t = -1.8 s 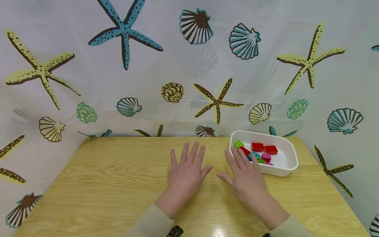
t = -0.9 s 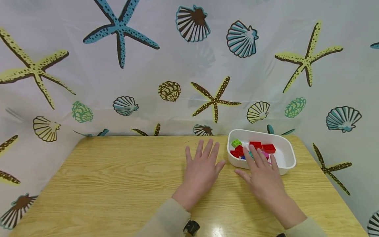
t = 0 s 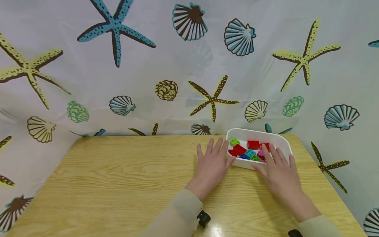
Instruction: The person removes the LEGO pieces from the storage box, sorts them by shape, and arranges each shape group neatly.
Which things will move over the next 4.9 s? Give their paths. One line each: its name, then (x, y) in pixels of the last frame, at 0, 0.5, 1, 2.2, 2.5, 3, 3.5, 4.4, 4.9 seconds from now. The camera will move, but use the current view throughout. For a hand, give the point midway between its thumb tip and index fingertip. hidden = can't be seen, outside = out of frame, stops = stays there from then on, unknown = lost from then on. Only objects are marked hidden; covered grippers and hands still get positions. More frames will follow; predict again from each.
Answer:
white plastic storage box: (260, 149) (260, 149) (259, 151) (253, 153) (249, 154) (241, 156) (234, 159) (223, 164) (219, 165)
red LEGO brick: (233, 153) (233, 153) hidden (230, 155) (226, 157) (219, 162) (211, 166) (198, 172) (194, 173)
red LEGO brick: (240, 150) (240, 150) (240, 149) (235, 153) (231, 154) (224, 157) (217, 160) (205, 166) (202, 166)
red LEGO brick: (253, 145) (253, 145) (254, 145) (248, 146) (244, 148) (237, 150) (230, 152) (219, 156) (216, 156)
right hand: (240, 151) (249, 149) (254, 148) (252, 151) (247, 151) (241, 153) (234, 155) (223, 160) (223, 159)

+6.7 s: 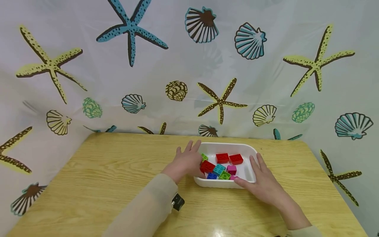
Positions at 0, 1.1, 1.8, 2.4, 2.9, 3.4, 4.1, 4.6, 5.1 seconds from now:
red LEGO brick: (202, 170) hidden (202, 154) (192, 150) (181, 152) (177, 154) (181, 159) (182, 164) (183, 164)
left hand: (191, 169) (192, 168) (194, 150) (187, 146) (176, 148) (173, 149) (174, 155) (176, 159) (176, 160)
right hand: (227, 162) (227, 161) (227, 161) (227, 162) (227, 161) (230, 160) (235, 161) stops

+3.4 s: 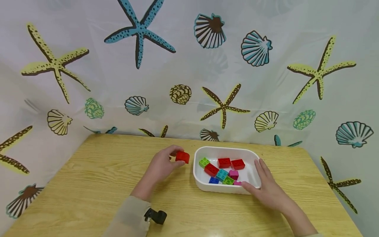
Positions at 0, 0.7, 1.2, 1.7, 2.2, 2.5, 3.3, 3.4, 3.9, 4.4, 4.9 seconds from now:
red LEGO brick: (182, 157) (185, 162) (186, 168) stops
left hand: (175, 152) (176, 158) (177, 163) (178, 163) (177, 164) (178, 163) (183, 153) (187, 153) (202, 155) (210, 161) (210, 167)

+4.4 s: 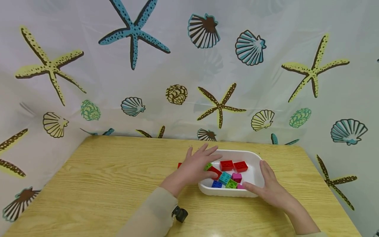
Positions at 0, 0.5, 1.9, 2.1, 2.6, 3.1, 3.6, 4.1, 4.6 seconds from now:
red LEGO brick: (214, 172) (214, 172) (216, 173) (216, 172) (214, 164) (204, 157) (192, 151) (184, 150) (179, 152)
left hand: (207, 161) (208, 167) (207, 166) (207, 165) (207, 160) (197, 154) (185, 149) (178, 148) (177, 148)

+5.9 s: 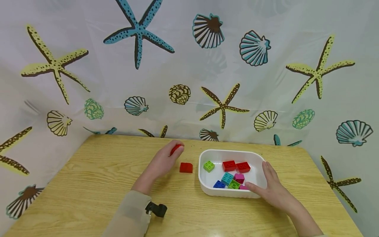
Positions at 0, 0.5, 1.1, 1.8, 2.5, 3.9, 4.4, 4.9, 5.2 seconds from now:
red LEGO brick: (176, 149) (177, 151) (171, 159) (170, 165) stops
left hand: (175, 144) (173, 145) (166, 155) (166, 162) (166, 162) (195, 147) (215, 154) (221, 158) (223, 159)

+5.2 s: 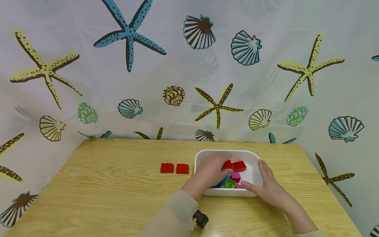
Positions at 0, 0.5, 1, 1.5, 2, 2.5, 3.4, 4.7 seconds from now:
red LEGO brick: (226, 165) (227, 165) (227, 165) (226, 166) (225, 166) (225, 165) (225, 161) (208, 155)
left hand: (218, 159) (219, 160) (218, 160) (216, 160) (215, 161) (214, 160) (215, 156) (199, 149)

